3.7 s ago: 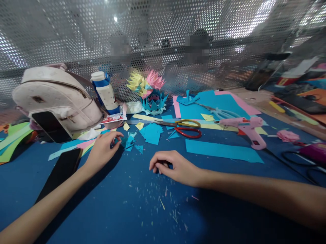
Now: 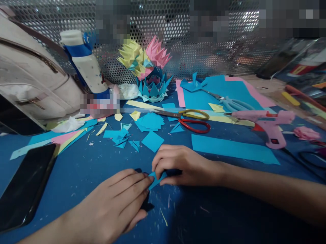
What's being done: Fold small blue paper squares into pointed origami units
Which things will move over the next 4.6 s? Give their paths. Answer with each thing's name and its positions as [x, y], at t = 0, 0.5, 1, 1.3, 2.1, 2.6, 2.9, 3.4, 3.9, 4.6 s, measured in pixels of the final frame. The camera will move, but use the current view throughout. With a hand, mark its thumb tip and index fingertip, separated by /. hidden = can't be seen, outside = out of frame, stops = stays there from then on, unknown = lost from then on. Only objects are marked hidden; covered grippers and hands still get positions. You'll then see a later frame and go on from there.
left hand: [146, 210]/[151, 193] [144, 209]/[150, 193] [143, 204]/[148, 193] [144, 206]/[149, 192] [145, 205]/[151, 192] [145, 203]/[152, 191] [146, 200]/[156, 189] [148, 199]/[154, 189] [145, 198]/[156, 187] [145, 201]/[160, 184]
right hand: [160, 186]/[157, 181] [160, 184]/[154, 181] [159, 181]/[154, 181] [159, 180]/[155, 181] [160, 175]/[154, 180] [160, 176]/[155, 179] [159, 176]/[154, 178] [155, 183]/[147, 178] [165, 184]/[166, 171] [163, 180]/[164, 172]

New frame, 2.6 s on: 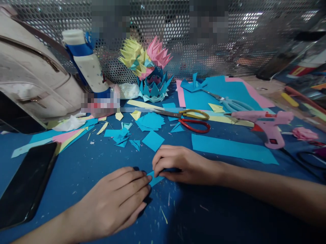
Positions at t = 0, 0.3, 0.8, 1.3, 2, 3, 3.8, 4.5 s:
small blue paper square: [155, 179] [156, 178] [155, 176] [156, 175] [159, 173] [155, 175] [155, 177] [160, 173]
left hand: [146, 200]/[153, 189] [147, 197]/[157, 187] [149, 197]/[155, 187] [146, 196]/[156, 185] [146, 199]/[161, 182] [141, 198]/[151, 186] [142, 196]/[151, 184] [149, 202]/[161, 179]
right hand: [161, 174]/[156, 177] [160, 174]/[155, 177] [156, 181]/[148, 176] [166, 183]/[166, 170] [164, 179]/[165, 171] [160, 191]/[147, 174] [160, 176]/[155, 173] [162, 166]/[157, 164]

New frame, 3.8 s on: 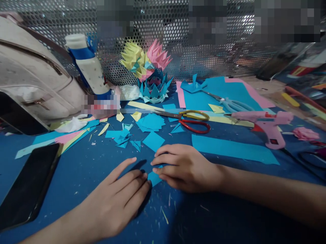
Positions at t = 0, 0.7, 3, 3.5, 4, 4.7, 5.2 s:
small blue paper square: [155, 178] [161, 173] [156, 182] [156, 181] [158, 177] [153, 174] [153, 183]
left hand: [143, 197]/[151, 185] [150, 202]/[162, 180] [146, 197]/[154, 184] [145, 190]/[149, 184] [139, 186]/[156, 177] [137, 178]/[153, 173] [138, 188]/[153, 186]
right hand: [161, 177]/[156, 174] [162, 166]/[158, 165] unknown

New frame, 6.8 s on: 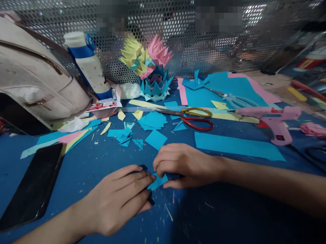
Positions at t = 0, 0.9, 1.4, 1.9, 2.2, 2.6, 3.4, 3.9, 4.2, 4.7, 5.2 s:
left hand: [150, 203]/[153, 192] [148, 208]/[152, 195] [149, 207]/[151, 195] [149, 207]/[151, 195] [149, 207]/[151, 197] [153, 221]/[153, 202] [154, 226]/[154, 207] [153, 223]/[153, 209] [152, 226]/[152, 210] [152, 197]/[153, 180] [148, 186]/[150, 178]
right hand: [163, 190]/[160, 179] [163, 186]/[158, 179] [163, 186]/[157, 180] [164, 187]/[157, 182] [165, 189]/[163, 183] [164, 185]/[161, 180] [159, 202]/[146, 180] [159, 198]/[155, 175] [165, 192]/[164, 174] [161, 198]/[167, 178] [160, 183]/[166, 172]

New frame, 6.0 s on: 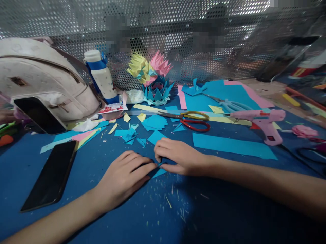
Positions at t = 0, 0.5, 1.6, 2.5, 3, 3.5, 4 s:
left hand: [149, 174]/[157, 166] [150, 174]/[160, 168] [141, 168]/[156, 168] [142, 181]/[154, 175] [144, 184]/[154, 178] [136, 181]/[148, 178] [146, 183]/[159, 173]
right hand: [161, 166]/[161, 163] [157, 164]/[159, 162] [161, 161]/[159, 160] [163, 168]/[157, 169] [163, 169]/[159, 167] [172, 170]/[176, 168] [164, 163]/[165, 164]

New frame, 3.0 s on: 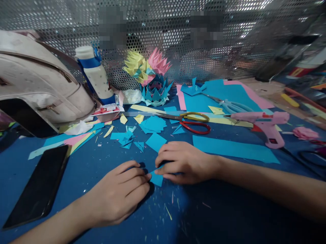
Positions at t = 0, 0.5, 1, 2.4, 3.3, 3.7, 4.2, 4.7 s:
small blue paper square: [156, 178] [157, 177] [158, 175] [158, 170] [157, 175] [157, 176] [158, 177] [160, 178]
left hand: [142, 195]/[152, 187] [133, 192]/[146, 188] [144, 194]/[158, 182] [143, 192]/[156, 179] [141, 178]/[153, 173] [142, 182]/[152, 178] [142, 190]/[154, 183] [147, 200]/[159, 190]
right hand: [163, 177]/[158, 174] [171, 177]/[176, 175] [163, 171]/[164, 171] [163, 174]/[163, 171] [163, 170]/[160, 171] [165, 174]/[160, 175] [167, 177]/[161, 176] [167, 177]/[162, 177]

